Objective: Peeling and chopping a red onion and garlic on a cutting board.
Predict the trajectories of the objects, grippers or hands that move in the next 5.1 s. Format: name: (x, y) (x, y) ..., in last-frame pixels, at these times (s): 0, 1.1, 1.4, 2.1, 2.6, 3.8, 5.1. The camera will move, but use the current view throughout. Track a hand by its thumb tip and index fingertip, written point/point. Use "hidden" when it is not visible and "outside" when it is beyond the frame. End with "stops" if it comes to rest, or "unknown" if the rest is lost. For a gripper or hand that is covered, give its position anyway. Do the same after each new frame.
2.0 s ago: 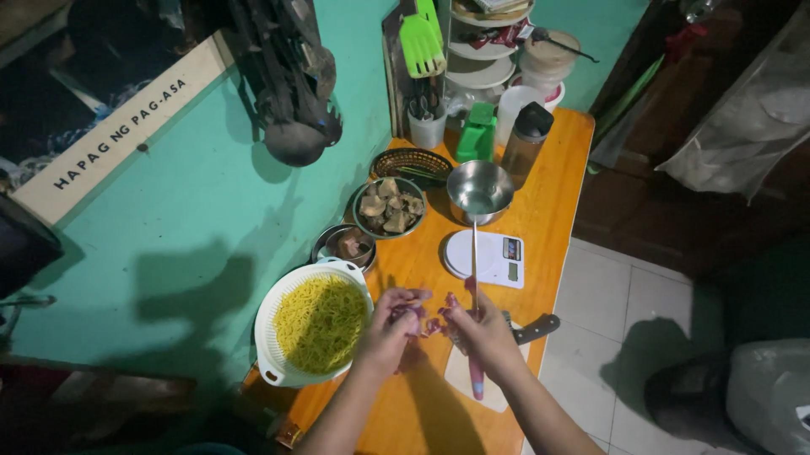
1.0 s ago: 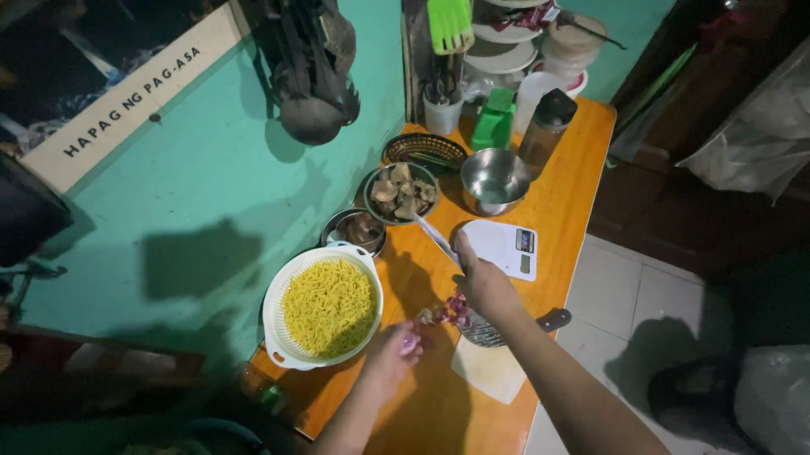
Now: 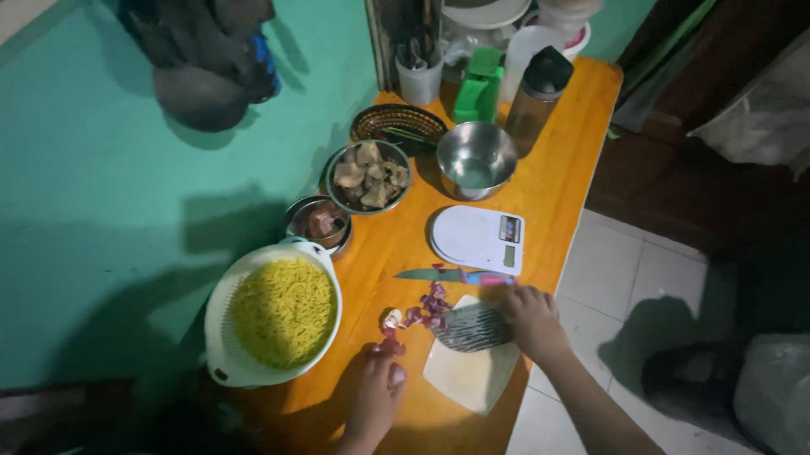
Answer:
dark cleaver: (487, 325) (509, 360) (498, 385) (549, 396) (539, 391) (517, 354) (505, 399)
red onion: (395, 375) hidden hidden (480, 333) (486, 339) (477, 333) (473, 348)
left hand: (400, 381)/(401, 352) (398, 353)/(393, 338) (385, 385)/(383, 363) (487, 344)/(483, 326) (491, 344)/(481, 350) (484, 341)/(476, 331) (476, 348)/(465, 357)
right hand: (510, 315)/(506, 295) (529, 395)/(538, 385) (516, 412)/(509, 405) (534, 428)/(525, 423) (517, 423)/(520, 404) (491, 387)/(499, 383) (497, 440)/(496, 433)

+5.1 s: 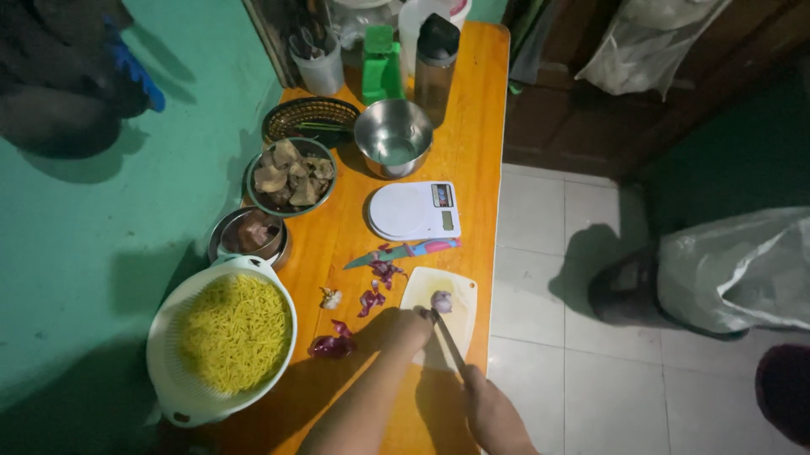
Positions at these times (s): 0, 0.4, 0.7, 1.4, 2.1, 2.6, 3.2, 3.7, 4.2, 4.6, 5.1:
dark cleaver: (451, 344) (450, 341) (443, 332) (443, 334) (434, 328) (431, 326) (432, 333) (431, 329) (442, 331) (446, 333) (447, 341)
red onion: (428, 313) (437, 310) (436, 306) (434, 306) (435, 303) (436, 304) (432, 306) (434, 304) (441, 301) stops
left hand: (430, 312)/(423, 325) (433, 315)/(415, 338) (428, 318)/(415, 327) (422, 322)/(424, 325) (423, 312)/(416, 332) (423, 312)/(418, 337) (415, 316)/(409, 314) (422, 314)/(418, 326) (423, 318)/(418, 332) (429, 318)/(427, 331) (435, 318)/(430, 333)
right hand: (465, 387)/(464, 382) (468, 379)/(462, 376) (465, 374)/(461, 368) (465, 376)/(462, 375) (455, 364)/(450, 357) (454, 364)/(452, 365) (455, 362)/(446, 370) (455, 367)/(451, 368) (452, 368)/(455, 360) (461, 370)/(461, 376) (466, 376)/(463, 381)

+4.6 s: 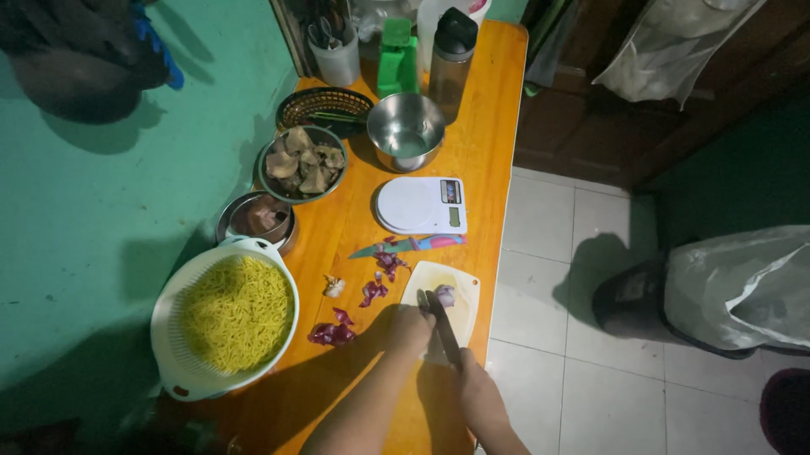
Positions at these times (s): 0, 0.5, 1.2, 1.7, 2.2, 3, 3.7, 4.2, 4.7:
dark cleaver: (444, 329) (445, 337) (442, 336) (440, 336) (436, 330) (479, 319) (480, 311) (452, 342) (457, 303)
red onion: (443, 298) (442, 303) (442, 306) (441, 304) (445, 305) (449, 301) (438, 310) (398, 331) (409, 340)
left hand: (429, 313)/(426, 326) (435, 314)/(428, 328) (434, 314)/(423, 316) (436, 309)/(423, 313) (442, 318)/(429, 326) (451, 303)/(445, 289) (439, 297)/(445, 282) (406, 328)/(407, 334) (410, 339)/(407, 350)
right hand: (457, 367)/(457, 373) (462, 372)/(458, 378) (460, 382)/(455, 379) (455, 381)/(453, 377) (457, 368)/(451, 372) (489, 355)/(484, 347) (498, 345)/(494, 336) (485, 365)/(492, 360) (484, 321)/(486, 316)

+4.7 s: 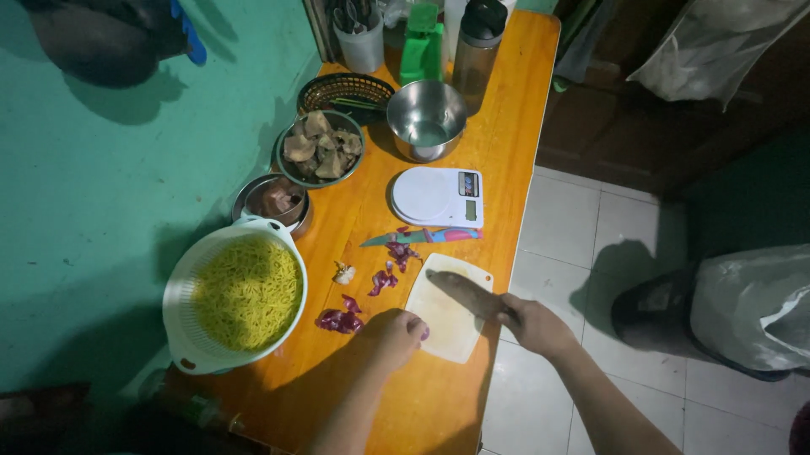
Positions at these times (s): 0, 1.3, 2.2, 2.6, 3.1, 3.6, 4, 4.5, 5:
dark cleaver: (472, 297) (476, 325) (477, 318) (472, 315) (472, 323) (466, 333) (462, 335) (458, 356) (454, 349)
red onion: (421, 331) (460, 311) (460, 285) (460, 285) (460, 285) (434, 327) (435, 331) (432, 324) (433, 323)
left hand: (422, 330)/(418, 340) (462, 318)/(454, 308) (475, 327)/(471, 314) (459, 325)/(448, 312) (421, 296)/(418, 293) (443, 331)/(424, 328) (442, 340)/(425, 321) (432, 319)/(415, 335) (436, 325)/(428, 338)
right hand: (500, 316)/(501, 311) (490, 353)/(471, 327) (489, 345)/(472, 329) (501, 350)/(483, 323) (506, 369)/(505, 344) (484, 373)/(483, 367) (481, 379)/(479, 362) (480, 404)/(478, 391) (478, 396)/(469, 385)

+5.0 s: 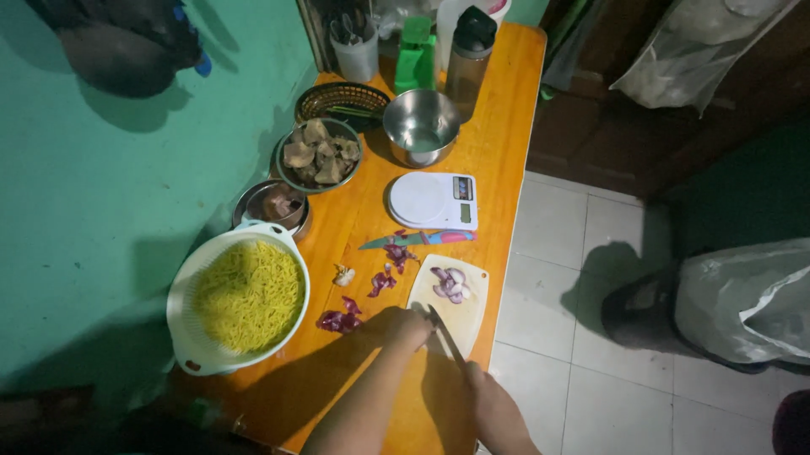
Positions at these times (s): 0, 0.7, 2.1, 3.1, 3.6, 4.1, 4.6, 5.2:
dark cleaver: (448, 340) (440, 327) (437, 325) (433, 327) (429, 326) (429, 325) (437, 326) (448, 338)
red onion: (428, 317) (451, 284) (451, 284) (438, 322) (437, 322) (437, 321) (448, 286) (448, 305)
right hand: (471, 384)/(463, 374) (459, 365)/(464, 369) (463, 364)/(458, 360) (460, 369)/(456, 365) (456, 369)/(455, 362) (456, 365)/(454, 363) (463, 367)/(462, 366) (472, 369)/(465, 382)

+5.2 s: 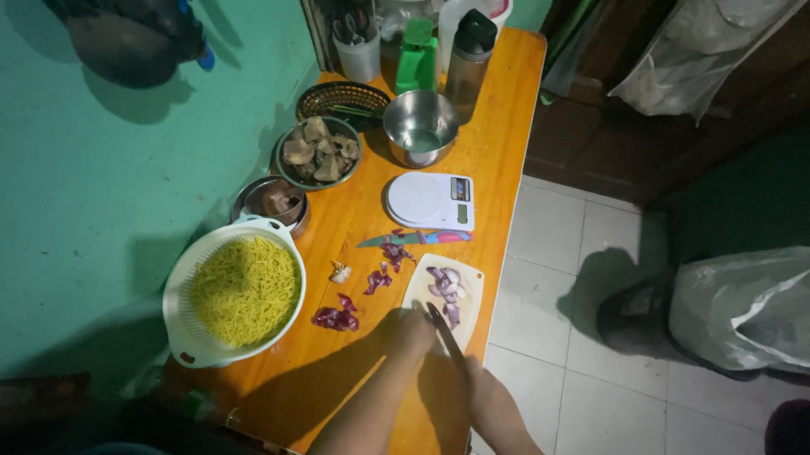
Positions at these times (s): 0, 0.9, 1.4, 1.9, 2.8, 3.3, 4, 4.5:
dark cleaver: (447, 336) (444, 333) (445, 335) (444, 337) (480, 326) (472, 303) (488, 300) (488, 307)
red onion: (447, 305) (448, 308) (449, 306) (449, 307) (452, 289) (454, 277) (447, 284) (447, 284)
left hand: (429, 327)/(427, 329) (428, 320)/(429, 329) (435, 346)/(428, 332) (435, 321)/(435, 334) (430, 324)/(426, 322) (427, 355)/(427, 326) (469, 376)/(470, 374) (454, 381)/(460, 380)
right hand: (470, 366)/(463, 380) (465, 378)/(467, 371) (464, 377)/(464, 375) (464, 378)/(463, 381) (509, 357)/(510, 347) (501, 321)/(494, 309) (516, 333)/(513, 323) (515, 341)/(510, 332)

